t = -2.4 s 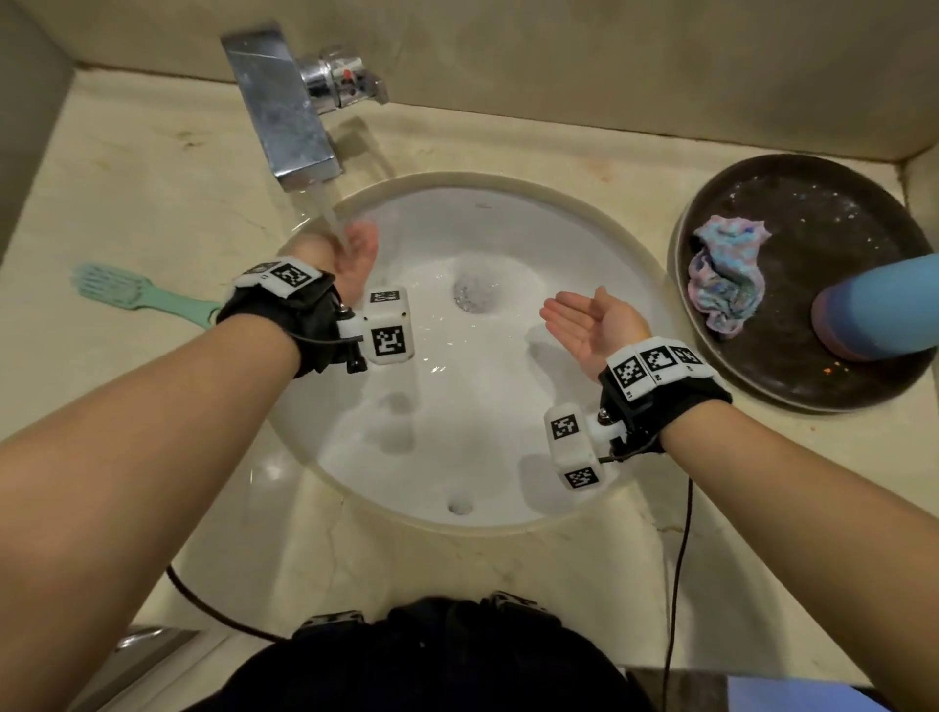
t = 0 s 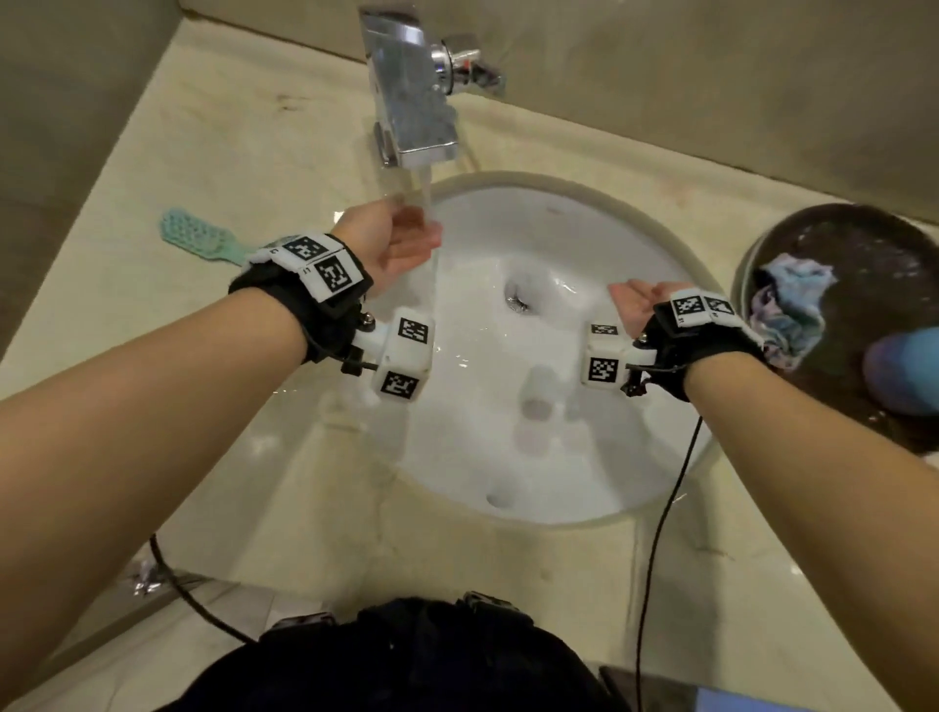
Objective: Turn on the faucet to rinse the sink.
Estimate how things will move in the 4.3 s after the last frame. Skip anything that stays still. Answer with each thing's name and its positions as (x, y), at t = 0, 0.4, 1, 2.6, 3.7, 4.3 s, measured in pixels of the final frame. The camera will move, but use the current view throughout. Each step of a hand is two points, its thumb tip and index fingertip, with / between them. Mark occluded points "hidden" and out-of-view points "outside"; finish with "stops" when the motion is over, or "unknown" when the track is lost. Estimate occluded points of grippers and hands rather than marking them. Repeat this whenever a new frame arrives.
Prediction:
left hand: (407, 199)/(429, 216) (466, 241)/(497, 253) (456, 243)/(483, 256) (452, 213)/(484, 225) (462, 233)/(484, 238) (476, 222)/(496, 237)

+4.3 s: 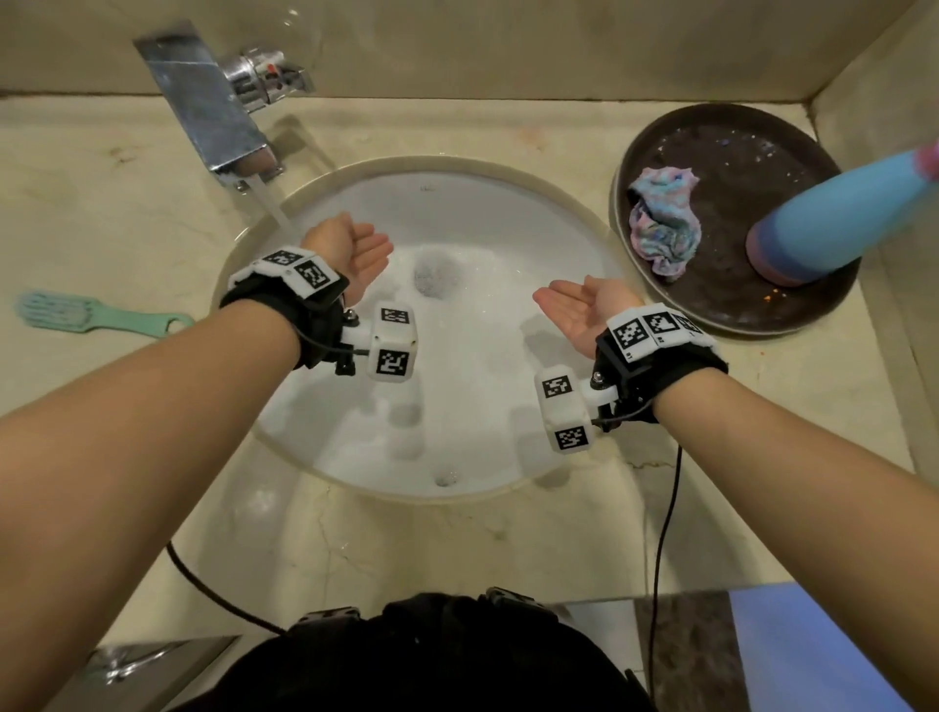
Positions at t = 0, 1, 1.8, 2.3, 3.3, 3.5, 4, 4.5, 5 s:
left hand: (349, 220)/(379, 229) (410, 226)/(425, 230) (425, 211)/(456, 217) (395, 211)/(414, 229) (176, 274)/(222, 280) (229, 268)/(270, 272) (291, 270)/(331, 279) (286, 223)/(301, 224) (429, 324)/(432, 342)
right hand: (580, 280)/(545, 287) (601, 266)/(564, 275) (581, 266)/(544, 274) (575, 262)/(538, 271) (277, 194)/(239, 205) (339, 286)/(315, 320) (451, 381)/(453, 418) (467, 277)/(449, 306) (497, 289)/(478, 319)

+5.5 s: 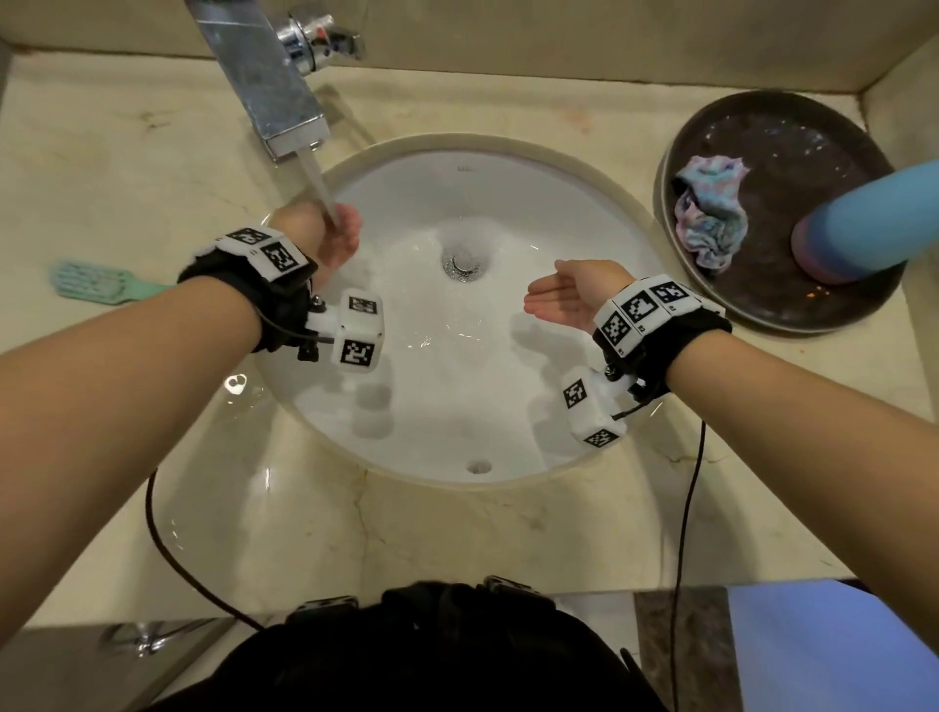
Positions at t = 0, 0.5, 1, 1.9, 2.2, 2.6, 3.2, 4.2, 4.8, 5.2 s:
left hand: (333, 211)/(358, 209) (441, 255)/(451, 267) (359, 236)/(371, 234) (340, 214)/(354, 206) (388, 196)/(410, 178) (401, 180)/(411, 185) (325, 202)/(343, 199) (412, 195)/(439, 207) (359, 232)/(371, 223) (494, 217)/(524, 232)
right hand: (552, 267)/(528, 296) (570, 282)/(550, 306) (566, 268)/(542, 294) (570, 263)/(543, 289) (564, 254)/(540, 281) (576, 250)/(552, 276) (549, 250)/(524, 281) (619, 269)/(583, 293) (589, 262)/(568, 288) (608, 256)/(585, 279)

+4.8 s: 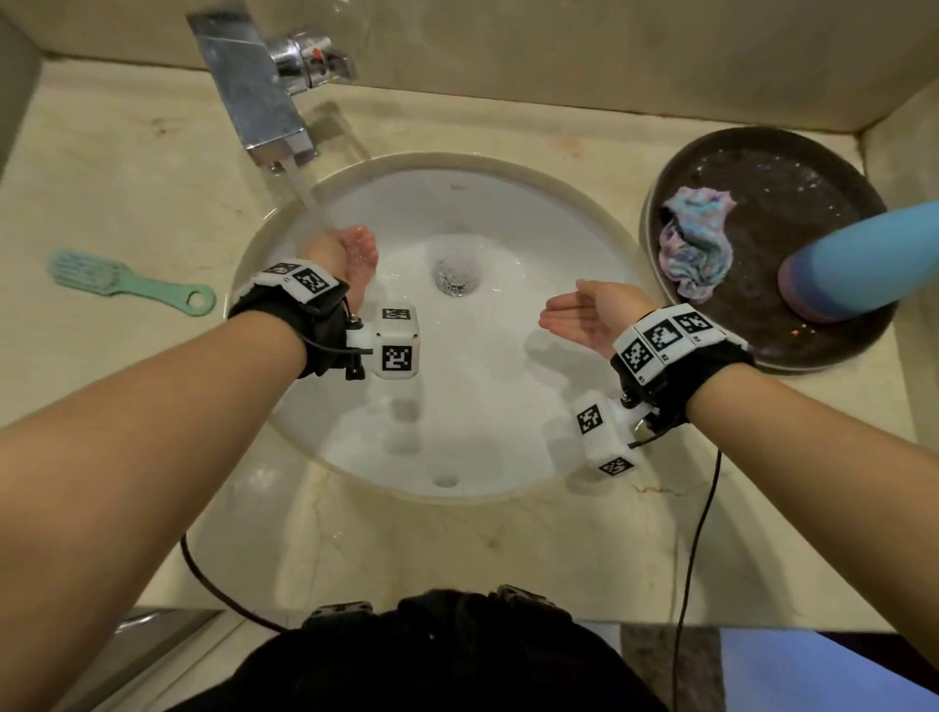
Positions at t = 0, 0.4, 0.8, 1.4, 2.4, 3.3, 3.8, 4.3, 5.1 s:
left hand: (349, 241)/(358, 233) (481, 235)/(510, 251) (406, 219)/(429, 227) (351, 238)/(359, 233) (358, 233)/(363, 224) (383, 225)/(389, 227) (322, 236)/(330, 243) (449, 382)/(447, 408) (440, 349)/(444, 375)
right hand: (571, 285)/(547, 309) (591, 280)/(565, 301) (595, 279)/(571, 299) (545, 274)/(521, 297) (553, 273)/(519, 296) (573, 284)/(542, 304) (506, 276)/(473, 304) (533, 326)/(501, 353) (542, 336)/(511, 356)

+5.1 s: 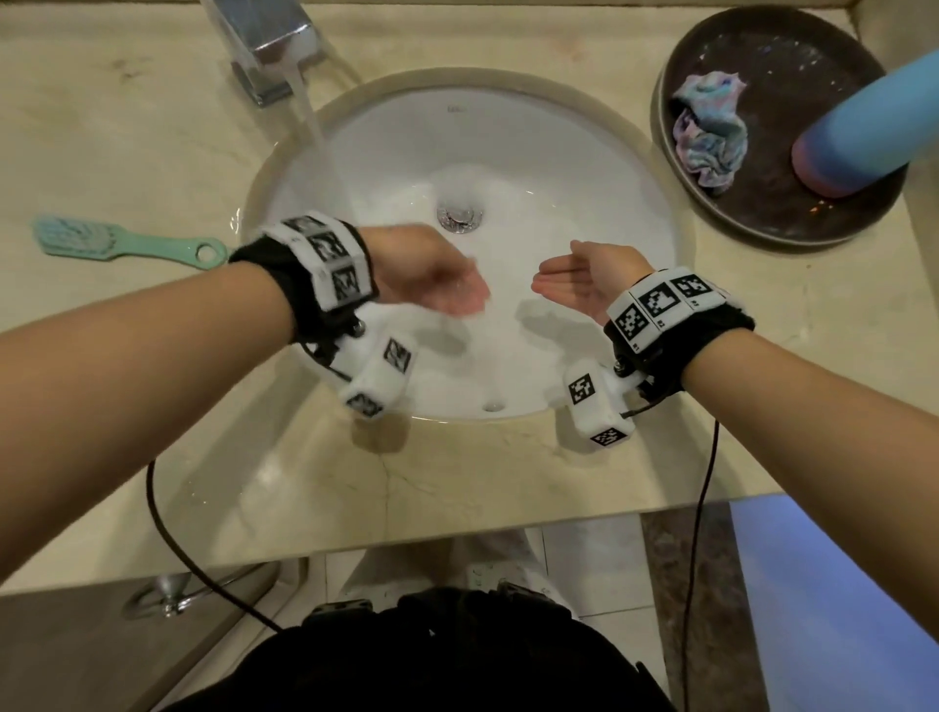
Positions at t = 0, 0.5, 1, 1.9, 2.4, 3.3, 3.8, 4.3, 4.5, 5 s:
left hand: (471, 270)/(482, 293) (461, 258)/(468, 290) (309, 123)/(327, 111) (322, 171)/(344, 174) (416, 220)/(434, 232) (225, 188)/(243, 192) (258, 174)/(273, 177) (354, 129)/(378, 125) (462, 111)/(496, 122) (350, 131)/(378, 137)
right hand: (569, 247)/(542, 270) (578, 252)/(551, 277) (538, 179)/(510, 208) (523, 188)/(507, 217) (531, 188)/(516, 216) (340, 133)/(306, 161) unknown

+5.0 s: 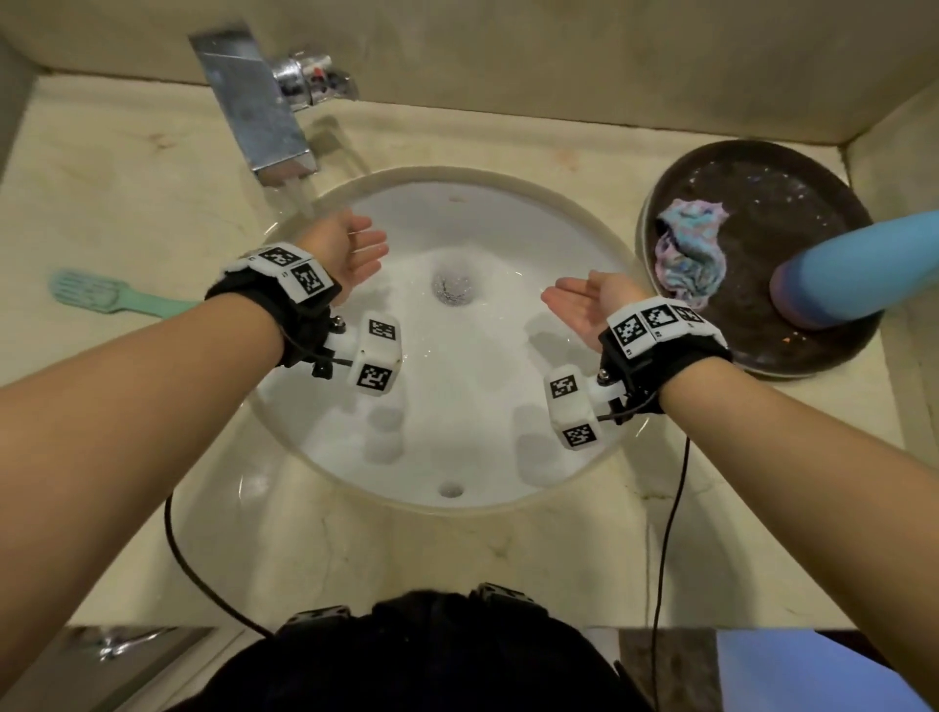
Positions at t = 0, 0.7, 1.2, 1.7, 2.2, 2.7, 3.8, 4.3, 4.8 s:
left hand: (352, 218)/(379, 224) (256, 267)/(267, 274) (270, 213)/(287, 212) (359, 220)/(385, 221) (353, 216)/(382, 222) (386, 282)/(403, 303) (411, 299)/(418, 329) (365, 269)/(383, 289) (432, 305)/(442, 329)
right hand: (585, 277)/(551, 286) (296, 223)/(288, 230) (434, 226)/(420, 242) (546, 267)/(530, 280) (539, 258)/(524, 270) (509, 281)/(494, 294) (528, 293)/(510, 305) (533, 304)/(517, 315) (540, 298)/(523, 307)

